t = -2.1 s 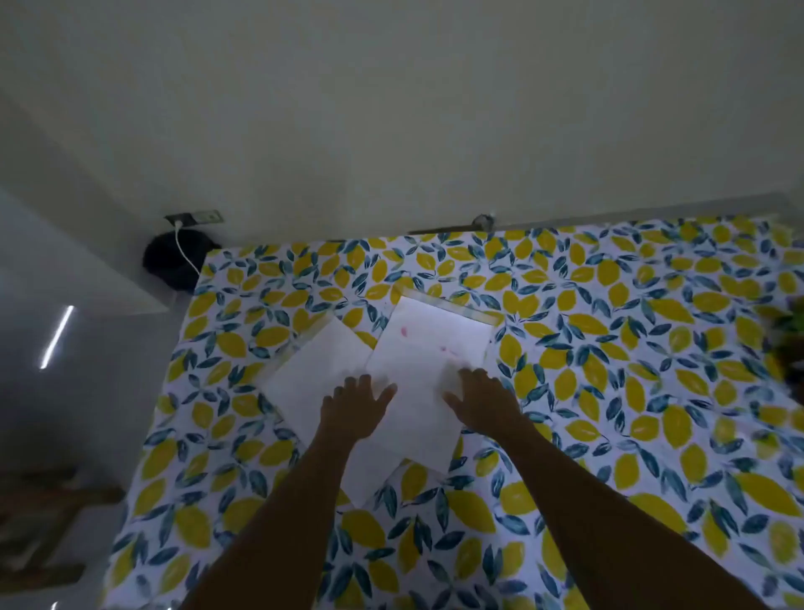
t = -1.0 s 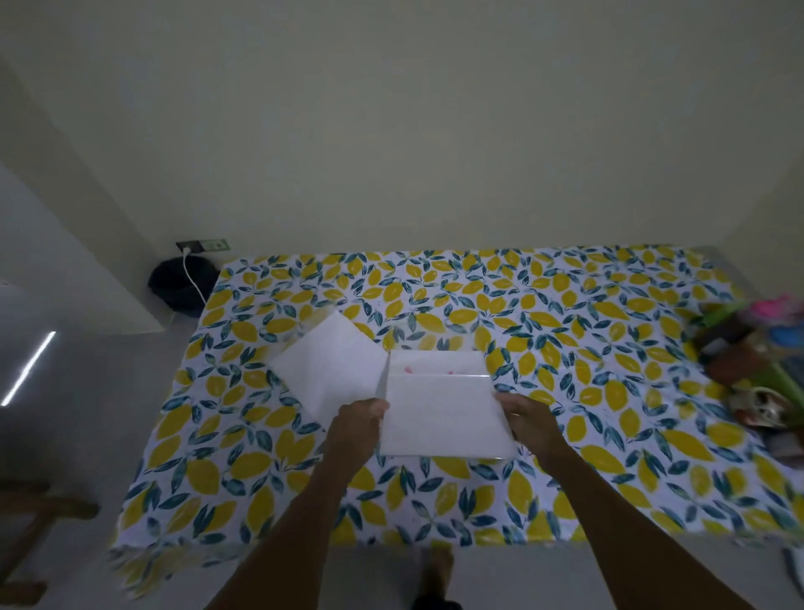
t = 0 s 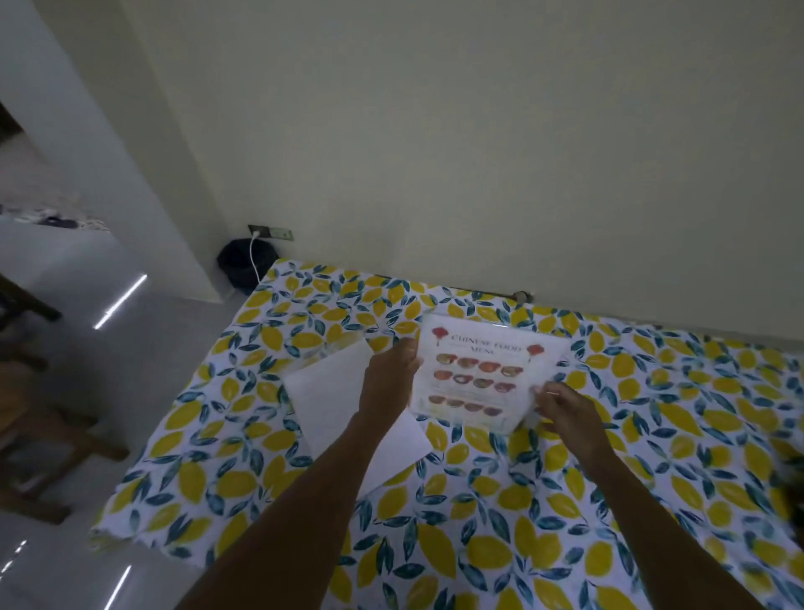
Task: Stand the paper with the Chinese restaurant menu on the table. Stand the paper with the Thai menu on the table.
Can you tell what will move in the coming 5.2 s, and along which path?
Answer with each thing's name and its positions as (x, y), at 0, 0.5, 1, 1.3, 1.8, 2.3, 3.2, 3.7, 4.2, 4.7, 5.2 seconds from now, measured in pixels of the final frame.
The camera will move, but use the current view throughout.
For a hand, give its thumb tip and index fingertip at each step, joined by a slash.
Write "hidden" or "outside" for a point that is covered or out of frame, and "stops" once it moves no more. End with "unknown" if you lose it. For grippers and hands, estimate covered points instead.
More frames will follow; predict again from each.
Chinese food menu in clear stand: (479, 374) (478, 348) stops
Thai food menu in clear stand: (347, 413) (347, 413) (347, 413) (347, 413) (347, 413) (347, 413) (315, 444) (313, 417) (333, 347) (339, 334) (338, 333)
left hand: (420, 356)/(417, 356) (422, 338)/(420, 331) (421, 337)/(420, 333) (424, 348)/(416, 340) (324, 411)/(315, 396) (305, 443)/(292, 433) (248, 459)/(255, 438) (249, 416)/(258, 414) (282, 335)/(282, 341) (289, 321)/(286, 327) (291, 324)/(284, 314)
right hand: (535, 387)/(534, 396) (533, 355)/(530, 364) (532, 358)/(527, 369) (529, 367)/(532, 369) (433, 411)/(445, 404) (385, 430)/(409, 418) (378, 466)/(369, 447) (373, 434)/(372, 430) (389, 359)/(391, 369) (391, 349)/(391, 360) (390, 350)/(390, 367)

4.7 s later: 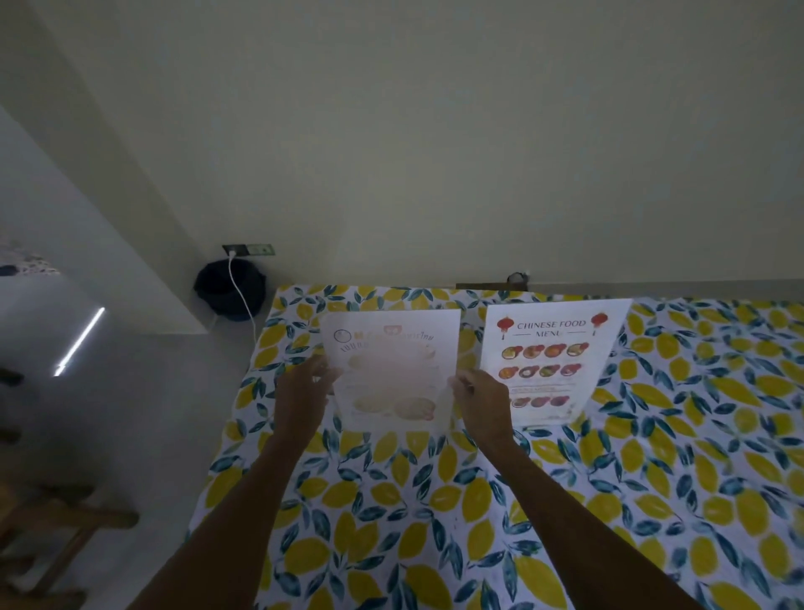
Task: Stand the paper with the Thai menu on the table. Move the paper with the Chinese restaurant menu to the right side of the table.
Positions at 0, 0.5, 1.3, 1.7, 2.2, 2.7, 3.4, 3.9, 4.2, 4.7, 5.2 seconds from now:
Chinese food menu in clear stand: (544, 363) (544, 363) (544, 363) (544, 363) (534, 365) (546, 370) (775, 348) outside outside (791, 281) (770, 282)
left hand: (337, 368)/(333, 374) (340, 371)/(327, 359) (381, 434)/(356, 399) (472, 445)/(448, 403) (507, 408)/(476, 384) (508, 404)/(499, 397) (726, 380)/(725, 364) outside outside outside outside
right hand: (454, 379)/(455, 390) (455, 381)/(459, 400) (485, 442)/(487, 410) (576, 464)/(579, 426) (600, 403)/(599, 386) (620, 403)/(617, 403) outside outside outside outside outside

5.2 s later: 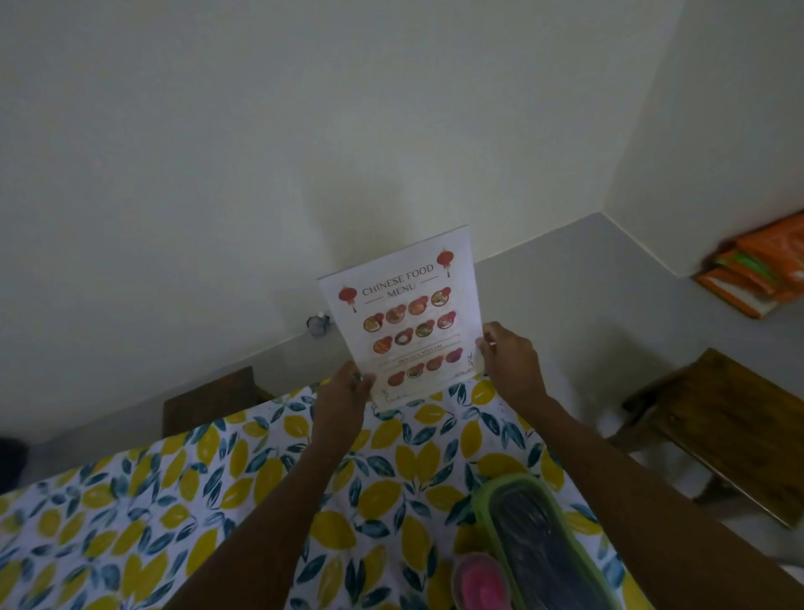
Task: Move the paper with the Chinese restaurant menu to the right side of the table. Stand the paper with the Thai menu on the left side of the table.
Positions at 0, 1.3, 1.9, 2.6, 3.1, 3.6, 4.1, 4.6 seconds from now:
Chinese food menu in clear stand: (410, 322) (449, 293) (449, 293) hidden hidden hidden hidden hidden
left hand: (373, 371)/(366, 378) outside/(98, 604) outside outside outside outside outside outside
right hand: (482, 338)/(485, 342) outside/(236, 565) outside outside outside outside outside outside

